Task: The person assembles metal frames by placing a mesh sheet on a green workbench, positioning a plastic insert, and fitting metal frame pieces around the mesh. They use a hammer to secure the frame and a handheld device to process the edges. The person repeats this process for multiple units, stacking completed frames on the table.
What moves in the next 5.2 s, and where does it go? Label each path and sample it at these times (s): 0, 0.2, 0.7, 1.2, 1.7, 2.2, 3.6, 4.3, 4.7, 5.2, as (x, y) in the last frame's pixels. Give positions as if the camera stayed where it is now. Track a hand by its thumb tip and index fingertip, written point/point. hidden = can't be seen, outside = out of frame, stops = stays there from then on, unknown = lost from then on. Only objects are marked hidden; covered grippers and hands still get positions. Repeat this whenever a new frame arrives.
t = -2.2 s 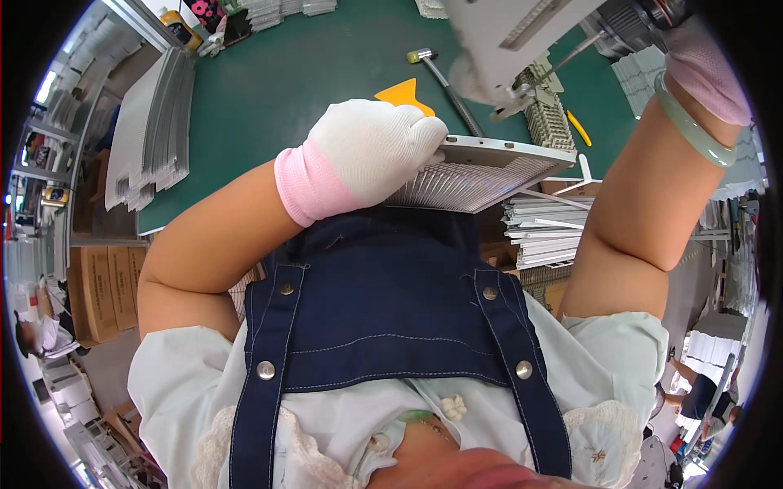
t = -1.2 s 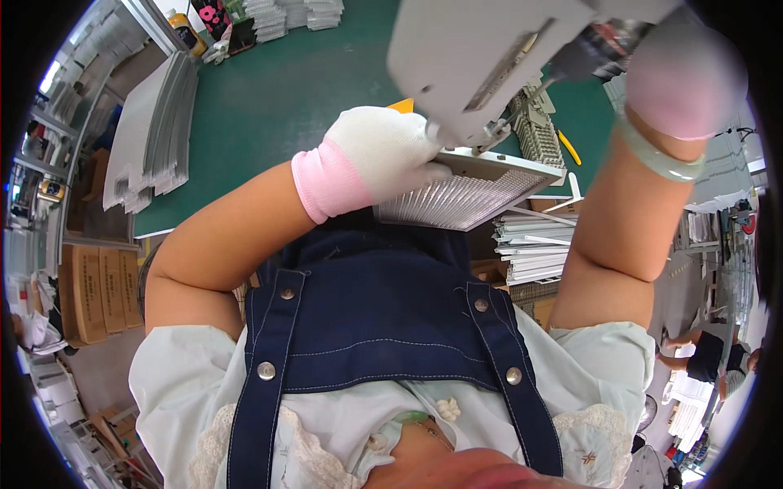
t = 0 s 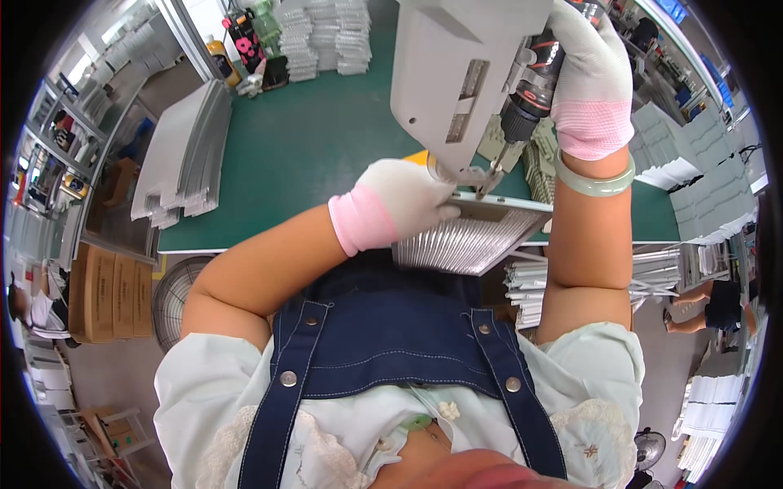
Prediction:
framed metal mesh filter: (467, 232) (465, 232) (270, 194) (295, 138) (308, 133) (297, 152) (353, 142) (600, 185) (598, 183) (593, 182)
power driver with gray screw feeder: (477, 79) (521, 40) (555, 45) (609, 17) stops
small black-handled hammer: (448, 153) (448, 153) (448, 153) (448, 153) (398, 48) (423, 96) (406, 125) stops
left hand: (447, 214)/(437, 197) (435, 218)/(420, 204) (158, 244)/(156, 228) (250, 197)/(247, 184) (260, 185)/(263, 170) (322, 202)/(320, 165) (380, 230)/(369, 178) (303, 234)/(300, 210) (305, 234)/(304, 213) (295, 232)/(296, 212)
right hand: outside outside (601, 2)/outside (502, 129)/(517, 122) (449, 82)/(459, 67) (446, 127)/(455, 118) (396, 199)/(399, 189) (617, 228)/(613, 235) (610, 230)/(614, 234) (603, 228)/(610, 233)

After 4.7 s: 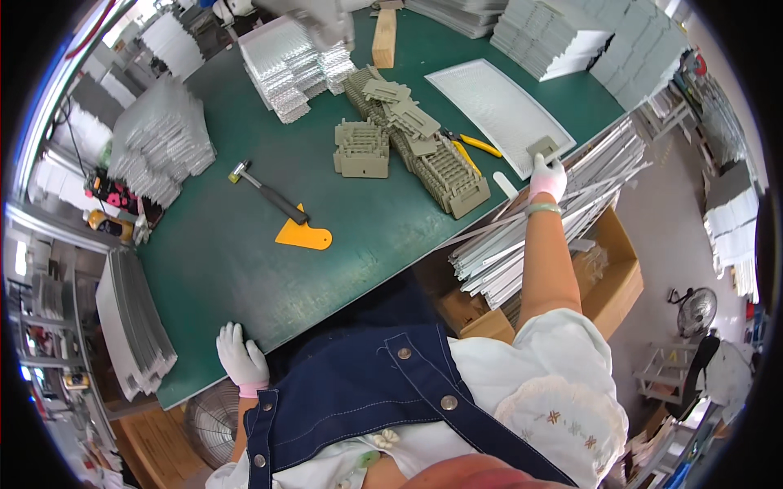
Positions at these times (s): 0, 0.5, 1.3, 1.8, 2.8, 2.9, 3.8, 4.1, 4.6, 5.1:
orange plastic scraper: (301, 233) (301, 233) (301, 233) (301, 233) (288, 238) (293, 224) (286, 221) stops
fine notched mesh sheet: hidden hidden (110, 353) (117, 331) (239, 277) (250, 264) (262, 250) stops
coarse notched mesh sheet: hidden hidden hidden hidden hidden hidden (135, 118) (109, 113) (112, 92) (147, 198)
left hand: (248, 343)/(236, 327) (240, 346)/(231, 329) (173, 367)/(153, 358) (135, 377)/(125, 375) (242, 322)/(224, 294) (252, 312)/(235, 283) (132, 143)/(125, 154) (111, 158)/(125, 161) (105, 167)/(118, 162) (135, 227)/(128, 229)
right hand: (539, 154)/(547, 155) (530, 157)/(541, 156) (427, 246)/(443, 216) (327, 272)/(316, 251) (308, 246)/(292, 221) (312, 234)/(303, 205) (162, 84)/(185, 65) (132, 74)/(140, 65) (145, 63)/(150, 59) (203, 172)/(213, 163)

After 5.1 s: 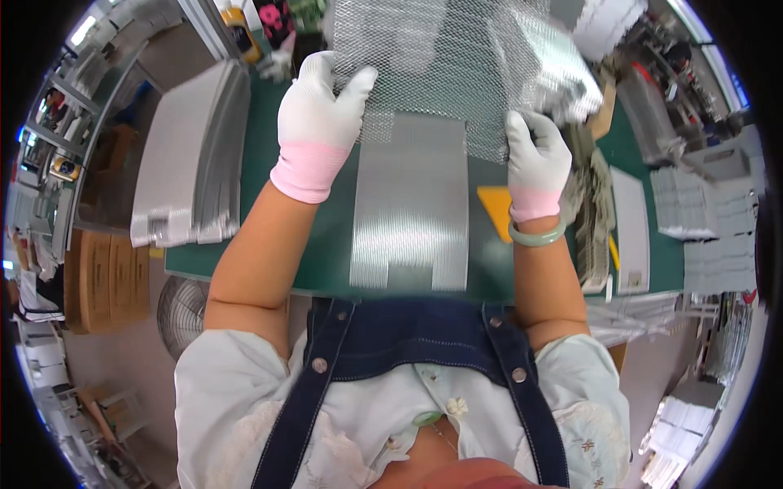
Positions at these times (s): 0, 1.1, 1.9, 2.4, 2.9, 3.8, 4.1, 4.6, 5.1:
coarse notched mesh sheet: (431, 67) (415, 205) (414, 199) stops
coarse notched mesh sheet: hidden hidden hidden hidden (540, 38) (548, 30) (560, 33) (594, 18) (520, 26)
left hand: (371, 72)/(340, 62) (381, 234)/(349, 227) (392, 230)/(373, 206) (392, 229)/(383, 189) (398, 223)/(381, 200) (386, 229)/(377, 204) (386, 224)/(378, 203) (383, 223)/(376, 203) (421, 217)/(408, 167)
right hand: (509, 115)/(512, 113) (457, 245)/(473, 245) (453, 200)/(465, 173) (434, 180)/(451, 150) (533, 50)/(548, 53) (633, 42)/(631, 56) (572, 76)/(591, 75) (630, 63)/(629, 70) (607, 103)/(604, 81)

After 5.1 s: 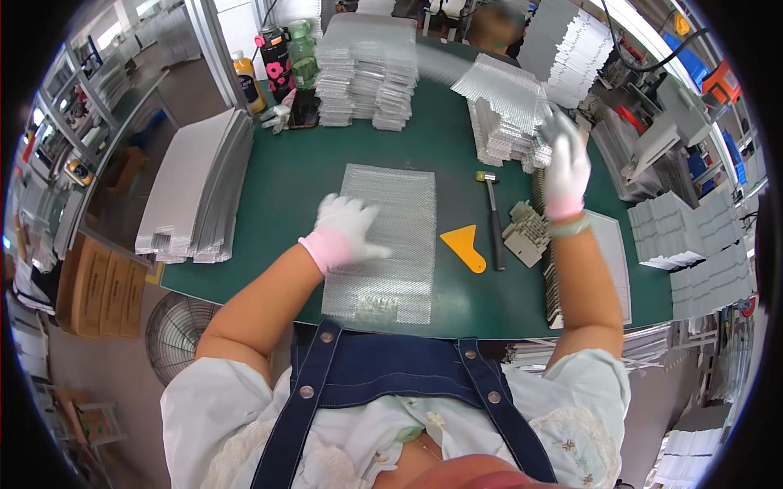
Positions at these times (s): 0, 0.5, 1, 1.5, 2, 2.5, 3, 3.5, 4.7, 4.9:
coarse notched mesh sheet: (477, 79) (335, 174) (388, 251) (387, 248) (387, 247) (387, 242) (382, 238) (383, 252) (381, 271) (380, 273)
left hand: (387, 254)/(379, 211) (355, 257)/(365, 223) (353, 281)/(320, 245) (357, 280)/(335, 254) (356, 278)/(336, 255) (364, 279)/(355, 253) (365, 306)/(354, 285) (362, 331)/(355, 311) (351, 321)/(363, 319) (351, 324)/(364, 321)
right hand: (555, 138)/(554, 119) (492, 238)/(506, 207) (430, 289)/(451, 271) (420, 289)/(448, 269) (417, 288)/(446, 270) (407, 282)/(418, 273) (399, 306)/(413, 294) (438, 296)/(447, 276) (394, 346)/(387, 332) (393, 346)/(387, 332)

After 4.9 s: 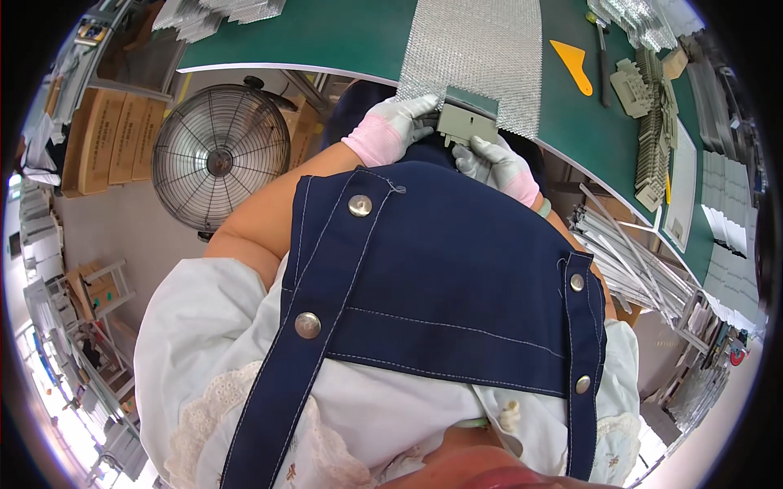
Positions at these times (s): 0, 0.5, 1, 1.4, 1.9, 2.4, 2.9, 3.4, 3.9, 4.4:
coarse notched mesh sheet: (475, 51) (475, 51) (473, 49) (478, 49) (484, 52) (486, 48) (486, 48) (489, 49) (493, 51) (485, 43)
gray-green plastic insert: (467, 126) (466, 122) (466, 122) (467, 114) (473, 118) (476, 112) (476, 112) (486, 135) (488, 126) (473, 118)
left hand: (430, 97)/(443, 102) (430, 98)/(440, 103) (443, 113)/(442, 128) (445, 108)/(443, 124) (480, 90)/(504, 58) (495, 96)/(505, 59) (469, 87)/(499, 61) unknown
right hand: (476, 140)/(467, 126) (475, 136)/(465, 124) (511, 120)/(496, 116) (510, 122)/(497, 126) (471, 114)/(444, 132) (475, 110)/(447, 124) (477, 109)/(454, 119) (483, 133)/(468, 140) (527, 147)/(515, 161) (526, 69)/(544, 61)

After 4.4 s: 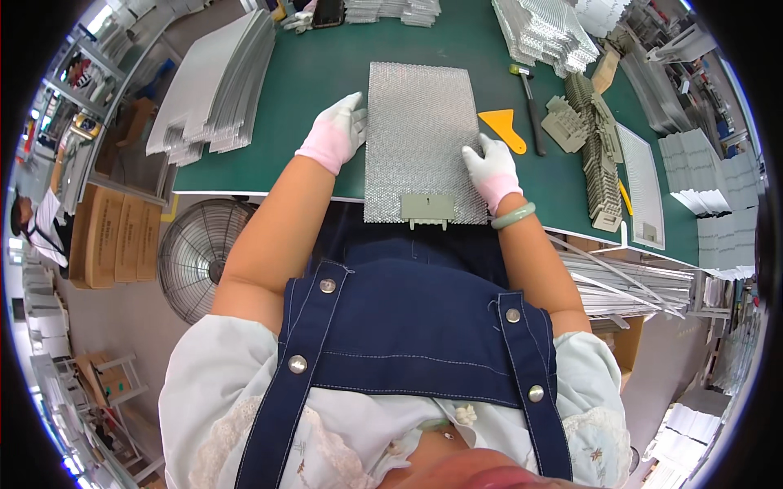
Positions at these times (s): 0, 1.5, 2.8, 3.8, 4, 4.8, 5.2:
coarse notched mesh sheet: (422, 138) (399, 163) stops
gray-green plastic insert: (427, 208) hidden (408, 210) stops
bendable metal frame strip: hidden (585, 248) (418, 256) (412, 257) (412, 254) (407, 256) (404, 259)
left hand: (360, 90)/(364, 94) (530, 190)/(555, 211) (362, 206)/(347, 210) (356, 219)/(356, 227) (354, 218)/(357, 223) (355, 212)/(361, 210) (351, 218)/(360, 213)
right hand: (465, 148)/(482, 133) (557, 294)/(564, 271) (481, 215)/(502, 186) (477, 226)/(479, 225) (476, 217)/(474, 222) (471, 218)/(468, 215) (469, 213)/(463, 220)

